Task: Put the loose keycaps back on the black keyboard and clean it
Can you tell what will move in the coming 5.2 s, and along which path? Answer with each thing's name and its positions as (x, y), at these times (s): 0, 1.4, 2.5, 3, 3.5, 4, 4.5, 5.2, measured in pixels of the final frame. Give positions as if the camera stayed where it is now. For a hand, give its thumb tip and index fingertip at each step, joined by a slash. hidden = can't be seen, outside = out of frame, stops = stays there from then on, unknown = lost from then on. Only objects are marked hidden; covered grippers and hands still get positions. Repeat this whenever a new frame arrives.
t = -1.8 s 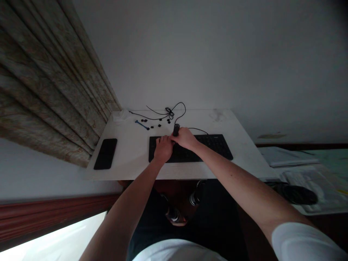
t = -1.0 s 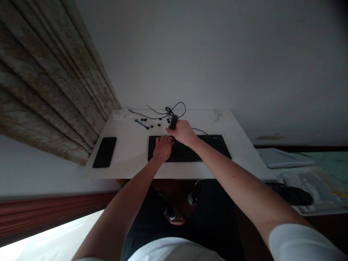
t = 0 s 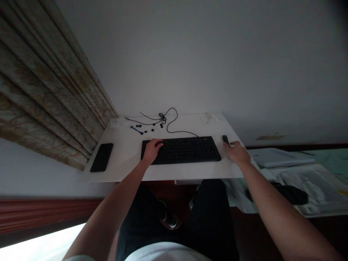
small black keycap: (146, 132) (146, 132) (146, 132) (146, 132) (146, 132) (147, 130) (147, 127) (164, 142)
left hand: (162, 144)/(163, 142) (154, 155)/(154, 151) (154, 154)/(154, 150) (154, 155)/(154, 150) (153, 154)/(153, 150) (145, 137)/(149, 133) (148, 130)/(150, 129) (162, 144)/(161, 140)
right hand: (224, 144)/(231, 145) (214, 148)/(215, 149) (209, 149)/(213, 145) (210, 145)/(215, 146) (223, 142)/(219, 147) (210, 143)/(210, 141) (211, 143)/(210, 142) (213, 143)/(214, 142)

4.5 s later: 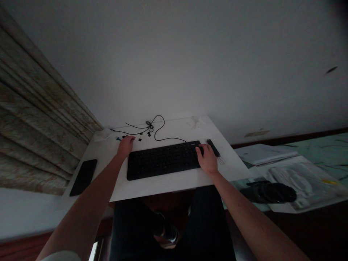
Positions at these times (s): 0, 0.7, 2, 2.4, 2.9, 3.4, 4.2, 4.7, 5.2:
small black keycap: (134, 138) (145, 156) (168, 159) (159, 148) (157, 150) (155, 150) hidden hidden hidden
left hand: (133, 141)/(136, 140) (143, 158)/(142, 153) (142, 168)/(141, 163) (144, 168)/(143, 162) (144, 168)/(143, 162) (144, 168)/(143, 162) (144, 168)/(143, 162) (134, 159)/(137, 156) (130, 146)/(132, 147)
right hand: (197, 148)/(198, 147) (200, 148)/(200, 147) (168, 160)/(168, 161) (159, 149)/(160, 149) (158, 152)/(159, 152) (157, 152)/(157, 151) (182, 142)/(182, 145) (196, 150)/(196, 147) (196, 149)/(197, 147)

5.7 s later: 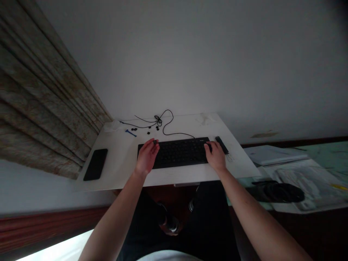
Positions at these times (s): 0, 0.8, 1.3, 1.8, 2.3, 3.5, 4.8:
small black keycap: (156, 142) (168, 164) (174, 168) (185, 162) (165, 156) (166, 158) hidden
left hand: (153, 142)/(153, 140) (166, 164)/(166, 162) (169, 170)/(172, 167) (136, 159)/(139, 157) (142, 160)/(143, 155) (141, 160)/(143, 156) (149, 136)/(151, 132)
right hand: (206, 145)/(205, 143) (168, 169)/(164, 163) (175, 170)/(176, 171) (184, 163)/(184, 163) (165, 158)/(164, 159) (165, 159)/(166, 157) (203, 146)/(203, 144)

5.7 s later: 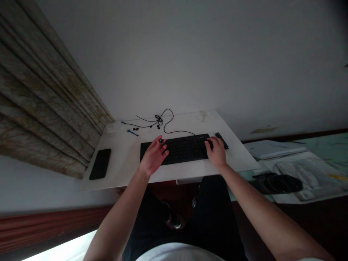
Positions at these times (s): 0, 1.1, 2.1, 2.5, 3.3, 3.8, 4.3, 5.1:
small black keycap: (162, 141) (169, 158) (152, 156) (154, 157) hidden hidden hidden hidden
left hand: (159, 142)/(163, 137) (147, 160)/(149, 155) (145, 160)/(148, 155) (147, 161)/(149, 156) (153, 164)/(154, 158) (136, 134)/(139, 129) (138, 131)/(141, 130) (137, 135)/(139, 133)
right hand: (206, 142)/(205, 140) (168, 160)/(168, 161) (154, 159)/(154, 156) (154, 159)/(156, 155) (206, 140)/(206, 140) stops

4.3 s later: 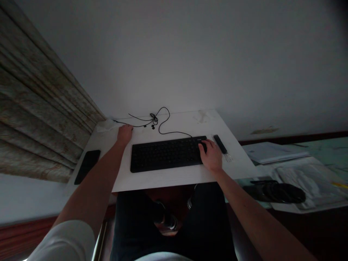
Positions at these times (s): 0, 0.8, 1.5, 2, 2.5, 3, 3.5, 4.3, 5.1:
small black keycap: hidden hidden hidden (138, 131) (167, 147) (172, 162) (176, 169) (179, 140) (178, 141)
left hand: (130, 131)/(133, 130) (129, 135)/(132, 133) (131, 136)/(134, 138) (138, 132)/(139, 130) (165, 149)/(163, 145) (173, 166)/(171, 160) (175, 172)/(176, 169) (145, 163)/(145, 157) (145, 163)/(146, 157)
right hand: (200, 145)/(201, 142) (200, 145)/(201, 142) (200, 145)/(201, 142) (199, 145)/(201, 142) (199, 149)/(200, 145) (173, 166)/(171, 164) (176, 171)/(173, 170) (177, 143)/(178, 142) (179, 144)/(178, 142)

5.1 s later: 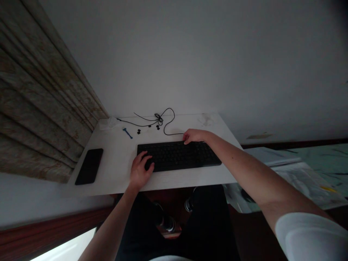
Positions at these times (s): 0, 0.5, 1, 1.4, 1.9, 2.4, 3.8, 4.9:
small black keycap: (139, 133) (139, 133) (139, 133) (139, 131) (160, 139) (182, 157) (144, 148) (144, 148)
left hand: (151, 163)/(152, 158) (151, 163)/(152, 157) (142, 147)/(143, 143) (139, 133)/(141, 133) (159, 139)/(158, 138) (179, 158)/(178, 155) (139, 160)/(140, 154) (141, 161)/(141, 154)
right hand: (185, 146)/(184, 144) (204, 134)/(203, 137) (204, 151)/(204, 147) (204, 151)/(204, 147) (204, 151)/(204, 148) (195, 158)/(192, 154) (144, 150)/(144, 150) (144, 152)/(143, 146)

